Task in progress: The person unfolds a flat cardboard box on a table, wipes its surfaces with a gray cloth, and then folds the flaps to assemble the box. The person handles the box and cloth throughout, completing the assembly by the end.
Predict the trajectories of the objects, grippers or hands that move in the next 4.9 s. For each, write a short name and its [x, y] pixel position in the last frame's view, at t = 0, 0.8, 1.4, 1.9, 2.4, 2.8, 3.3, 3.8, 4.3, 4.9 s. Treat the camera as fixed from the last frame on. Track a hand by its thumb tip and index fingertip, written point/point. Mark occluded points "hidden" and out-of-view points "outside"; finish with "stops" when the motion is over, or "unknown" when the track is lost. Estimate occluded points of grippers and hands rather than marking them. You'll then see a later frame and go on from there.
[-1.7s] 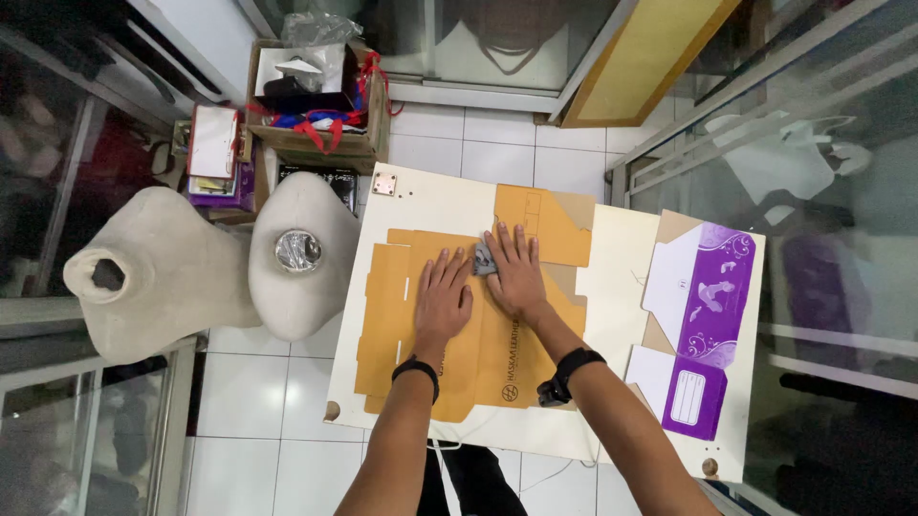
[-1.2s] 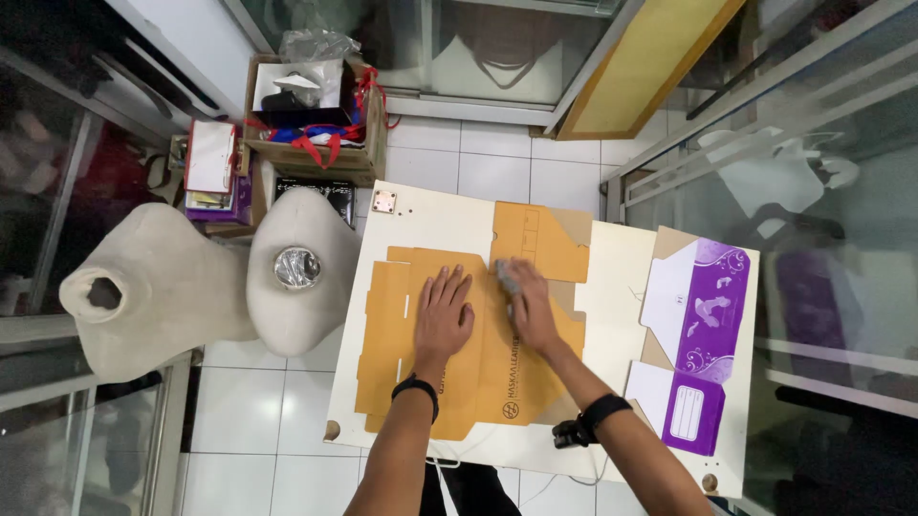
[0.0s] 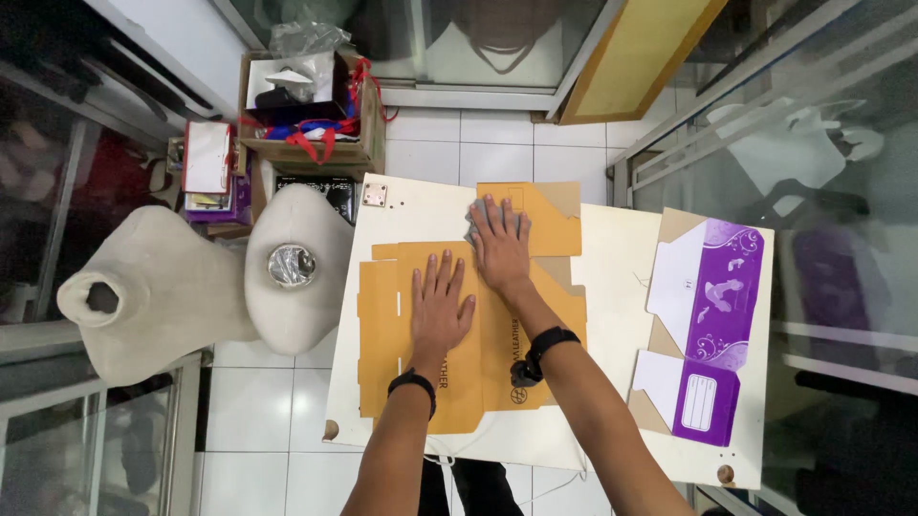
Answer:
orange cardboard box: [480, 318] [479, 309] [479, 311] [476, 306] [482, 312] [483, 311] [478, 307] [480, 309] [471, 304] [461, 297]
gray cloth: [485, 219] [580, 235] [600, 192] [624, 195] [573, 204] [531, 212] [620, 174] [640, 273] [703, 354] outside
left hand: [471, 297]/[459, 260] [466, 292]/[458, 256] [469, 298]/[454, 257] [467, 294]/[454, 254] [476, 296]/[462, 255] [475, 298]/[460, 257] [467, 293]/[455, 254] [471, 291]/[463, 252] [463, 280]/[459, 246] [481, 363]/[463, 304]
right hand: [475, 236]/[474, 206] [534, 255]/[547, 226] [553, 218]/[565, 191] [532, 237]/[558, 209] [544, 236]/[552, 233] [483, 251]/[480, 218] [532, 208]/[544, 180] [578, 269]/[590, 243] [551, 291]/[567, 263] [525, 345]/[552, 319]

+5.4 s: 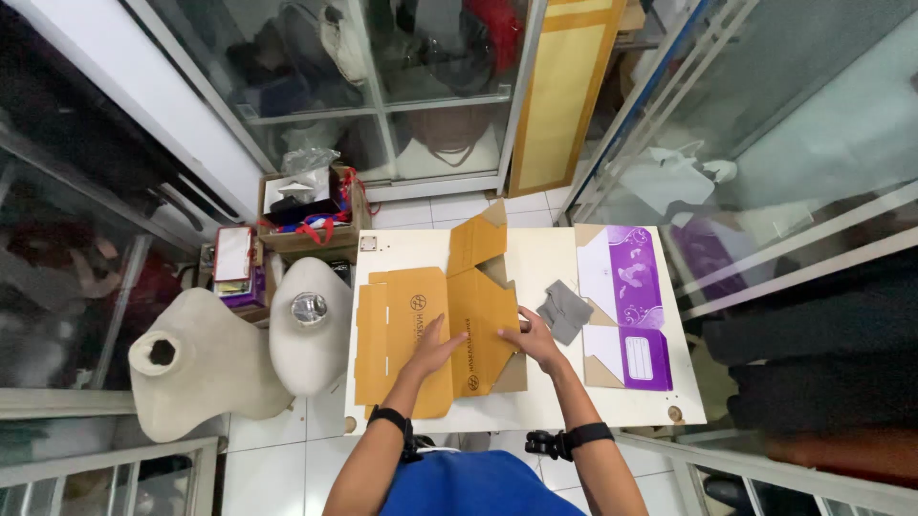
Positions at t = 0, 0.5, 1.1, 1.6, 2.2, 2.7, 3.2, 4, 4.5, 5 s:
orange cardboard box: [450, 315] [407, 356] [424, 352] [420, 350] [418, 347] [452, 371] [465, 334] [466, 340] [437, 317] [431, 294]
gray cloth: [564, 311] [564, 311] [564, 311] [564, 311] [564, 311] [564, 311] [564, 311] [564, 311] [564, 311] [523, 290]
left hand: [465, 336]/[439, 311] [454, 368]/[429, 333] [425, 360]/[427, 346] [421, 353]/[418, 341] [422, 350]/[419, 340] [439, 363]/[452, 345] [422, 359]/[427, 332] [412, 381]/[410, 368] [458, 347]/[455, 329] [484, 327]/[478, 295]
right hand: [501, 331]/[504, 307] [455, 351]/[441, 341] [461, 359]/[468, 342] [494, 378]/[494, 375] [495, 384]/[497, 369] [484, 379]/[482, 374] [447, 442]/[467, 381] [470, 420]/[478, 390] [511, 363]/[516, 339] [525, 296]/[533, 276]

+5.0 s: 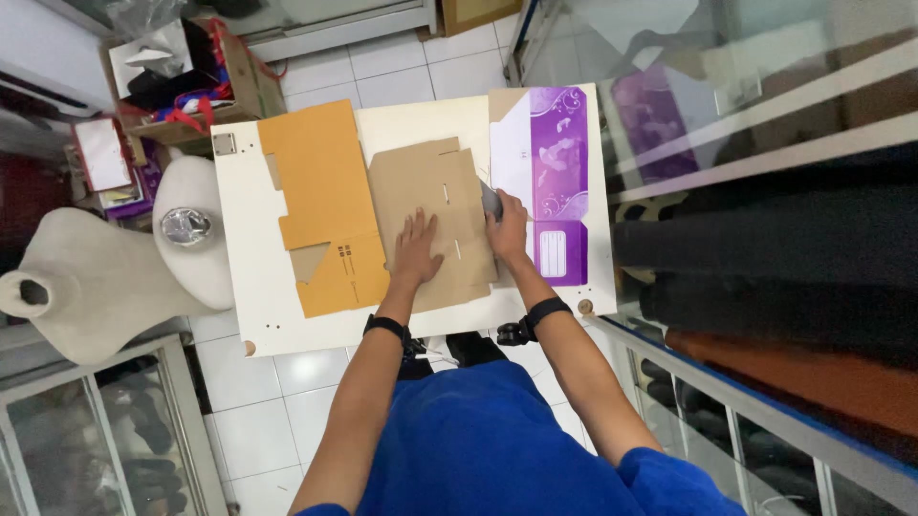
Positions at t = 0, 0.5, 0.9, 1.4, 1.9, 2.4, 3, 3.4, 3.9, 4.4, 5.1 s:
orange cardboard box: [376, 218] [381, 213] [384, 172] [396, 148] [391, 147] [386, 144] [388, 133] [384, 132] [383, 132] [374, 131] [364, 127]
gray cloth: [492, 202] [383, 134] [276, 101] outside outside outside outside outside outside outside outside
left hand: [442, 253]/[434, 215] [441, 258]/[435, 211] [384, 202]/[374, 173] [381, 161]/[376, 135] [382, 161]/[379, 136] [377, 157]/[373, 133] [378, 146]/[371, 120] [377, 147]/[365, 121] [378, 145]/[366, 119] [371, 147]/[370, 131] [372, 142]/[364, 114]
right hand: [490, 215]/[500, 188] [508, 200]/[507, 185] [455, 180]/[470, 155] [415, 178]/[426, 148] [392, 95]/[396, 68] [389, 132]/[401, 102] [401, 192]/[400, 161] [458, 184]/[466, 154] [400, 115]/[398, 81] [394, 114]/[398, 80] [375, 119]/[365, 90]

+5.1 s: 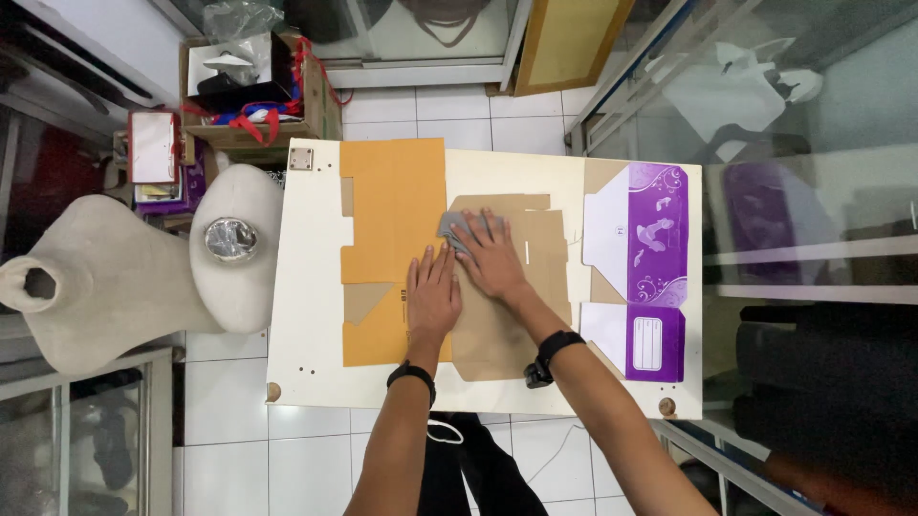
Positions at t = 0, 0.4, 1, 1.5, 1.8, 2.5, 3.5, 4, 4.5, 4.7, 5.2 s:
orange cardboard box: [448, 262] [451, 265] [456, 283] [443, 318] [462, 283] [424, 298] [436, 301] [442, 298] [439, 324] [444, 322] [450, 324]
gray cloth: [459, 231] [503, 195] [546, 338] [502, 351] [419, 289] [409, 186] [406, 269] [373, 202] [425, 214] [447, 241] [411, 309]
left hand: [455, 280]/[450, 249] [456, 280]/[451, 248] [457, 289]/[452, 256] [390, 339]/[370, 312] [399, 280]/[386, 250] [369, 300]/[365, 266] [371, 293]/[365, 259] [374, 291]/[360, 259] [368, 289]/[354, 258] [370, 288]/[356, 258] [375, 283]/[361, 254]
right hand: [460, 255]/[455, 223] [495, 212]/[501, 184] [540, 365]/[542, 333] [505, 373]/[508, 341] [423, 314]/[427, 282] [398, 204]/[407, 175] [396, 284]/[391, 266] [359, 222]/[355, 194] [407, 226]/[410, 199] [431, 251]/[441, 224] [447, 316]/[452, 294]

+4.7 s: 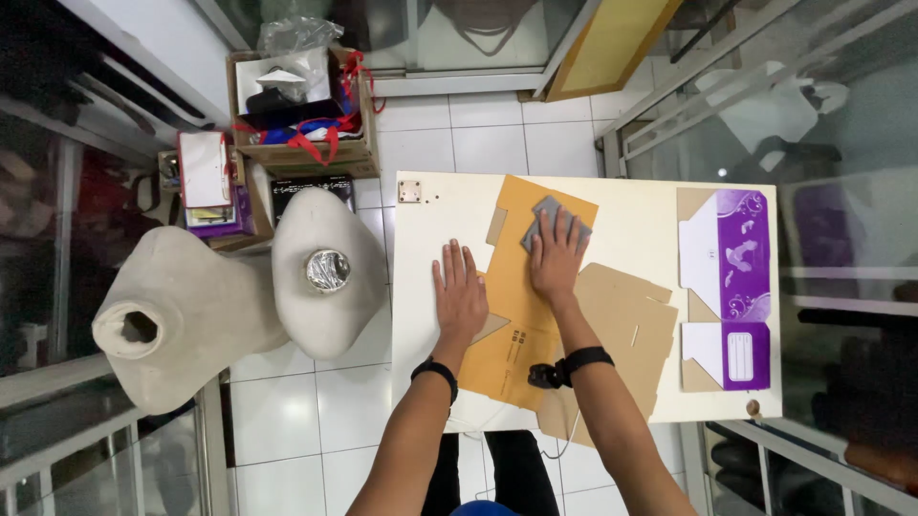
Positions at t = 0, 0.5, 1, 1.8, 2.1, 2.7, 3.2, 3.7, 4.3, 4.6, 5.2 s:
orange cardboard box: [562, 308] [569, 310] [550, 292] [553, 300] [553, 300] [543, 295] [554, 280] [569, 286] [555, 278] [559, 282] [551, 280]
gray cloth: [554, 226] [525, 297] [511, 283] [494, 248] [493, 314] [527, 296] [528, 351] [505, 349] [498, 312] stops
left hand: [480, 279]/[463, 248] [486, 273]/[468, 245] [534, 319]/[516, 272] [506, 268]/[508, 227] [507, 342]/[503, 295] [544, 323]/[551, 282] [542, 382]/[555, 351] [522, 376]/[523, 340] [528, 336]/[509, 298] [524, 335]/[517, 297] [527, 359]/[512, 298]
right hand: [538, 237]/[547, 209] [564, 302]/[567, 280] [569, 277]/[575, 251] [559, 292]/[568, 270] [562, 297]/[564, 273] [567, 293]/[563, 273] [573, 277]/[573, 257] [567, 342]/[565, 316] [556, 332]/[556, 322] [549, 340]/[552, 335] [550, 353]/[547, 357]

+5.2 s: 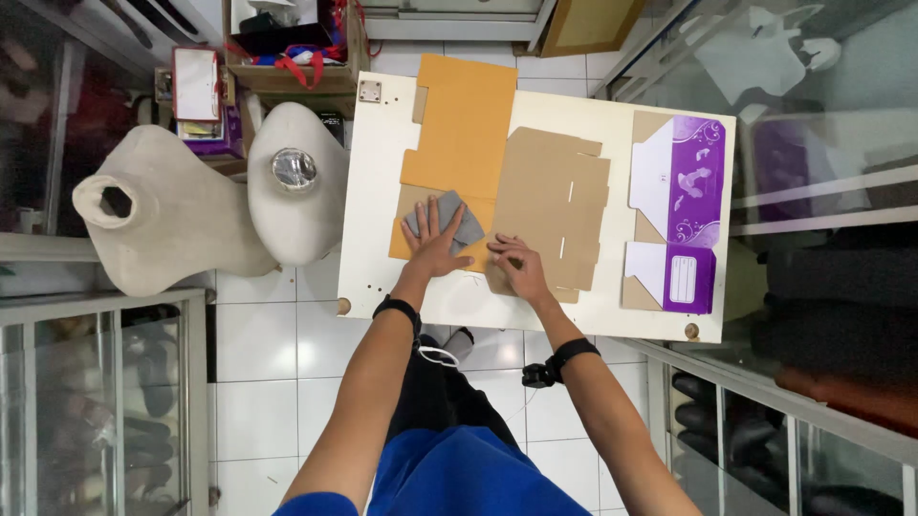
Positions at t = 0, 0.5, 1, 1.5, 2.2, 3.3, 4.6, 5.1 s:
orange cardboard box: [498, 183] [506, 176] [510, 170] [508, 168] [506, 165] [505, 188] [532, 255] [549, 301]
gray cloth: [446, 222] [454, 207] [463, 203] [464, 211] [461, 214] [417, 335] [379, 504] [379, 504]
left hand: [475, 265]/[461, 205] [467, 274]/[469, 200] [475, 265]/[473, 244] [474, 259]/[472, 254] [475, 224]/[470, 219] [443, 309]/[442, 274] [458, 288]/[425, 252] [529, 342]/[530, 300]
right hand: [496, 257]/[494, 262] [497, 256]/[496, 252] [498, 251]/[501, 247] [496, 250]/[501, 246] [496, 246]/[500, 242] [500, 274]/[499, 266] [510, 300]/[520, 277] [546, 285]/[563, 248]

